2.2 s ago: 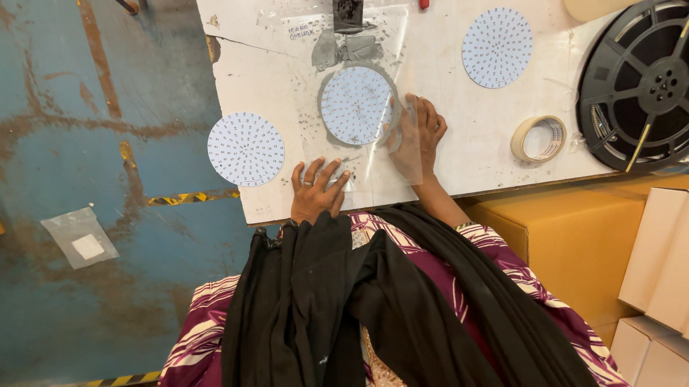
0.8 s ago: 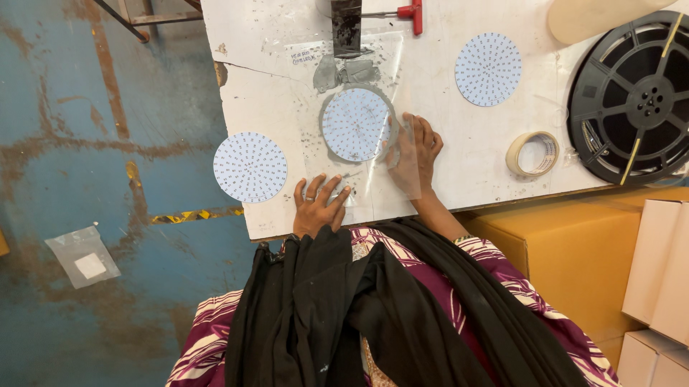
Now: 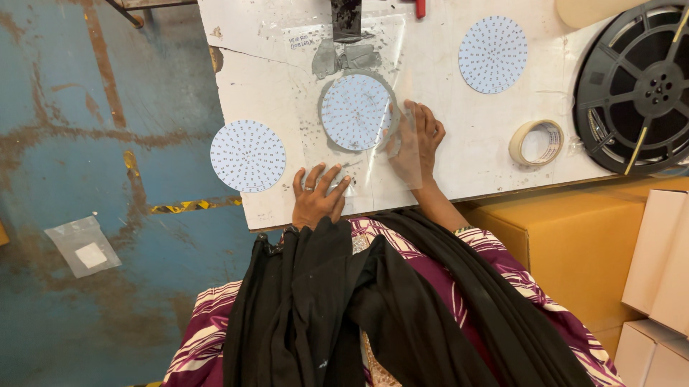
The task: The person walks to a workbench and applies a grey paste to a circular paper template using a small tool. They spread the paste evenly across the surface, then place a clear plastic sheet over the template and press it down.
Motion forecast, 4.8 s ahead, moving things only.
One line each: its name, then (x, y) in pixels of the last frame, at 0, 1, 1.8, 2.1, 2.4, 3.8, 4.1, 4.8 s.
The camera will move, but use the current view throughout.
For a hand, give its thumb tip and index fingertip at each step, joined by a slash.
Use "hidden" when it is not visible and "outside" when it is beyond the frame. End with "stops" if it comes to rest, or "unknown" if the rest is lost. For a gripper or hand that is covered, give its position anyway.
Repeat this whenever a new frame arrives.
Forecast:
dark metal scraper blade: (347, 18) (347, 18) (347, 18) (347, 18) (347, 18) (342, 14) (338, 41) (357, 41)
right hand: (388, 133)/(397, 109) (388, 134)/(399, 110) (387, 136)/(399, 111) (387, 137)/(399, 111) (387, 135)/(400, 110) (350, 17)/outside (349, 38)/(344, 27) (372, 38)/(372, 36)

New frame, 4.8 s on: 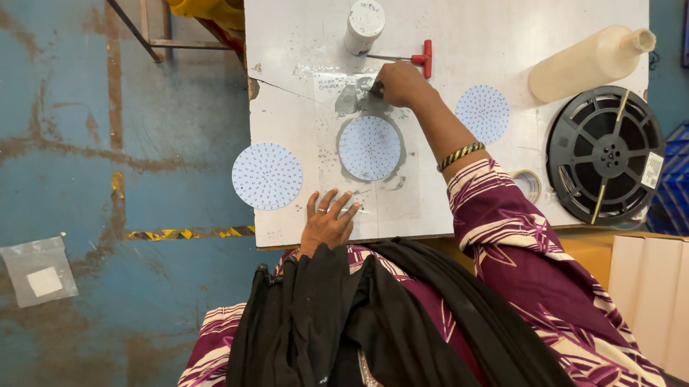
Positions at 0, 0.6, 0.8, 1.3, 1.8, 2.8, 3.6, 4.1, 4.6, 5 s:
dark metal scraper blade: (377, 89) (369, 110) (356, 118) (343, 154) (361, 177) (337, 142) (380, 171) (380, 129) (388, 167) (379, 183)
right hand: (386, 90)/(385, 89) (381, 114)/(371, 110) (372, 126)/(361, 123) (365, 158)/(348, 156) (376, 181)/(364, 180) (356, 141)/(338, 141) (396, 160)/(375, 162) (401, 130)/(379, 130) (397, 182)/(384, 168) (381, 202)/(374, 187)

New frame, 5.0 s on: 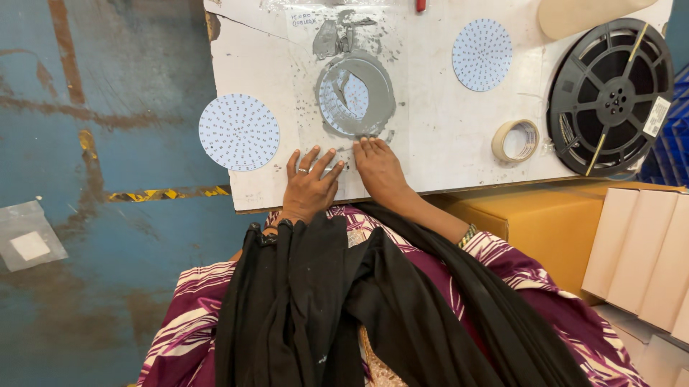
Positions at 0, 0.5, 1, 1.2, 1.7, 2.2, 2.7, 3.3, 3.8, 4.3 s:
dark metal scraper blade: (365, 139) (338, 68) (365, 132) (378, 127) (357, 85) (364, 131) (365, 62) (353, 116) (363, 43) (338, 59)
right hand: (367, 160)/(359, 143) (360, 72)/(338, 70) (379, 134)/(361, 132) (390, 132)/(375, 133) (381, 85)/(353, 86) (377, 143)/(360, 134) (377, 75)/(360, 68) (371, 112)/(352, 112) (378, 57)/(359, 43) (344, 67)/(340, 64)

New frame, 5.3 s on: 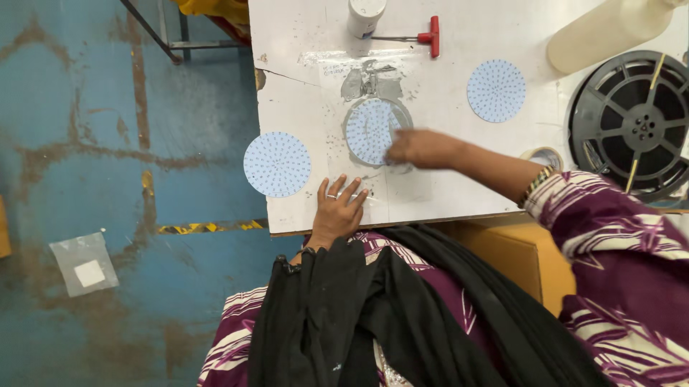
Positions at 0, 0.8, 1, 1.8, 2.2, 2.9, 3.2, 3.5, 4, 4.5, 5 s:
dark metal scraper blade: (392, 154) (366, 103) (396, 113) (394, 124) (397, 150) (386, 149) (378, 121) (399, 163) (386, 45) (374, 44) (374, 44)
clear plastic stencil sheet: (376, 131) (375, 129) (376, 129) (374, 129) (375, 129) (378, 131) (381, 133) (381, 133) (378, 130) (380, 126) (391, 83)
left hand: (359, 206)/(365, 191) (359, 208)/(365, 191) (359, 206)/(365, 191) (360, 206)/(365, 191) (359, 206)/(365, 191) (359, 205)/(366, 191) (360, 205)/(365, 192) (361, 205)/(365, 192) (363, 194)/(365, 191) (370, 180)/(371, 174) (369, 109)/(371, 100)
right hand: (400, 151)/(385, 150) (389, 104)/(364, 109) (420, 112)/(394, 115) (414, 122)/(392, 123) (415, 151)/(391, 146) (400, 146)/(379, 146) (396, 125)/(381, 127) (415, 157)/(397, 159) (394, 45)/outside (428, 40)/outside (396, 145)/(388, 139)

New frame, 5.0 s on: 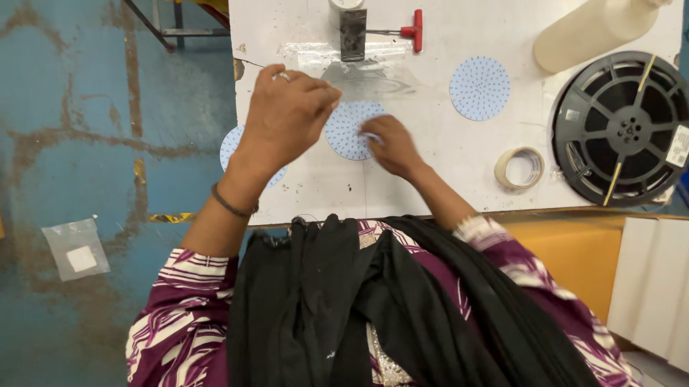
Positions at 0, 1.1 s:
clear plastic stencil sheet: (355, 77) (367, 127)
light blue patterned disc: (355, 129) (461, 183)
left hand: (333, 103)/(336, 95) (347, 205)/(351, 196)
right hand: (374, 141)/(366, 135) (449, 223)/(449, 217)

